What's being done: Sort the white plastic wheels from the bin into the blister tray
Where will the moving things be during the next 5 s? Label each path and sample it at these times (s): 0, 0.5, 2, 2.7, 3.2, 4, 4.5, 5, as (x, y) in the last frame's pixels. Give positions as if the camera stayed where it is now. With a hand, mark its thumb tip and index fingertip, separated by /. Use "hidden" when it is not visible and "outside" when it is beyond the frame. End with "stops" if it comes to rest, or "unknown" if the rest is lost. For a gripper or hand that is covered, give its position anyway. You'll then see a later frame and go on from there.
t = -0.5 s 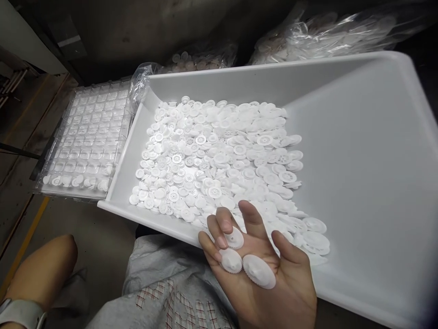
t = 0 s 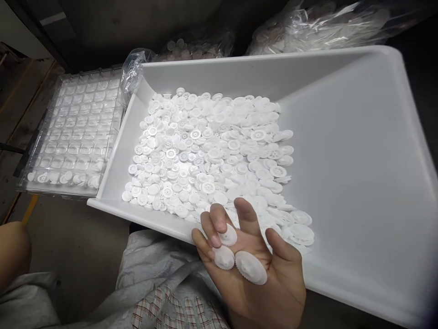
small bunch of white plastic wheels: (234, 254) (270, 249) (204, 230) (201, 229) (200, 231) (215, 253) (211, 253) (207, 244)
right hand: (270, 221)/(239, 202) (316, 217)/(284, 188) (222, 194)/(199, 166) (217, 200)/(202, 170) (215, 199)/(195, 170) (238, 207)/(213, 179) (235, 207)/(209, 181) (231, 199)/(199, 175)

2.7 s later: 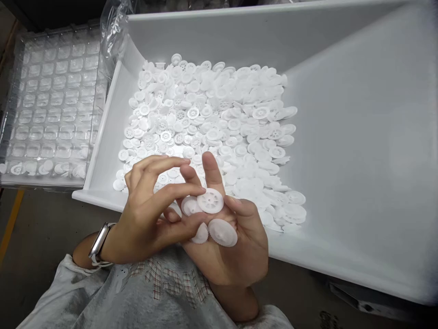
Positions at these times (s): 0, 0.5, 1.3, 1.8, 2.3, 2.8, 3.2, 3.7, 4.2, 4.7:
small bunch of white plastic wheels: (206, 224) (205, 225) (224, 252) (219, 251) (212, 239) (206, 230) (208, 228) (206, 223) stops
left hand: (193, 212)/(201, 191) (206, 214)/(202, 189) outside (206, 151)/(204, 141) (217, 232)/(210, 213) (193, 221)/(195, 199) (202, 215)/(202, 199) (199, 212)/(197, 189) (209, 214)/(200, 193) (200, 191)/(193, 186)
right hand: (225, 189)/(207, 154) (222, 188)/(198, 155) (251, 197)/(223, 166) (248, 198)/(218, 169) (241, 188)/(203, 160) (243, 186)/(208, 161) (244, 185)/(210, 161) (242, 184)/(207, 158) (246, 189)/(212, 156) (245, 188)/(213, 156)

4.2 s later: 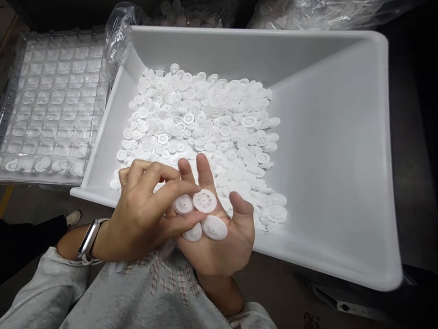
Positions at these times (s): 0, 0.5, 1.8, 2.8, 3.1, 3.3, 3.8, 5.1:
small bunch of white plastic wheels: (200, 217) (200, 217) (199, 208) (180, 198) (175, 196) (175, 192) (174, 189) (168, 191)
left hand: (202, 209)/(194, 190) (194, 188)/(187, 184) (144, 184)/(164, 157) unknown
right hand: (233, 187)/(205, 157) (233, 186)/(206, 157) (246, 183)/(211, 147) (152, 208)/(143, 164) (200, 218)/(217, 179) (181, 207)/(176, 189) (196, 203)/(180, 199) unknown

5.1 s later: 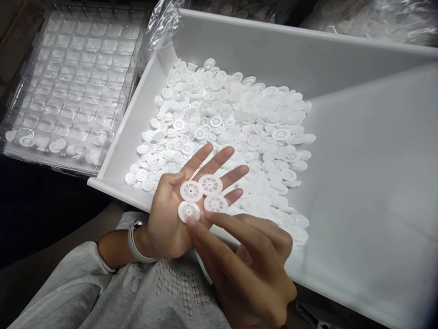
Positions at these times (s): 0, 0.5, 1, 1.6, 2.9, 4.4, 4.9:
left hand: (190, 167)/(214, 146) (193, 168)/(215, 147) (210, 205)/(216, 148) (197, 182)/(208, 141) (174, 164)/(199, 138) (82, 108)/(84, 107) (72, 114)/(74, 106)

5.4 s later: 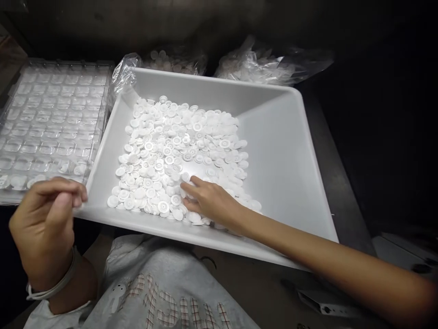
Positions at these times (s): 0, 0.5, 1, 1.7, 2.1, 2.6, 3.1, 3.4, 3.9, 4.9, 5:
large handful of white plastic wheels: (190, 187) (197, 182) (174, 192) (182, 196) (185, 196) (186, 196) (186, 193) (186, 193) (182, 193) (179, 191) (179, 191)
left hand: (97, 183)/(100, 173) (177, 185)/(190, 183) (166, 175)/(176, 167) (172, 175)/(189, 159) (178, 174)/(195, 156) (177, 174)/(194, 155) (174, 174)/(186, 158) (171, 174)/(183, 158) (168, 174)/(179, 158) (163, 173)/(176, 155) (164, 173)/(178, 156)
right hand: (180, 200)/(179, 189) (181, 184)/(180, 173) (166, 213)/(165, 177) (186, 185)/(183, 167) (186, 179)/(181, 165) (190, 178)/(184, 165) (200, 185)/(194, 167) (201, 191)/(191, 173) (204, 175)/(201, 161) (201, 178)/(192, 177) (201, 177)/(192, 177)

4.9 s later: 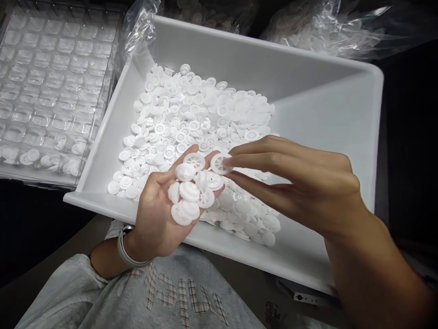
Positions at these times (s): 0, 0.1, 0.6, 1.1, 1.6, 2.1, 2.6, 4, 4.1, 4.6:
large handful of white plastic wheels: (193, 187) (193, 188) (195, 187) (192, 188) (186, 181) stops
left hand: (177, 164)/(194, 142) (178, 164)/(196, 143) (175, 164)/(193, 143) (175, 161)/(194, 143) (172, 163)/(183, 139) (175, 163)/(185, 141) (170, 163)/(178, 139) (174, 166)/(182, 139) (177, 166)/(186, 140) (168, 157)/(179, 137)
right hand: (226, 175)/(216, 174) (227, 175)/(217, 174) (240, 182)/(238, 167) (223, 192)/(212, 183) (201, 183)/(216, 197) (203, 179)/(209, 183) (208, 173)/(220, 182) (200, 185)/(205, 177) (195, 183)/(198, 176) (203, 180)/(195, 177)

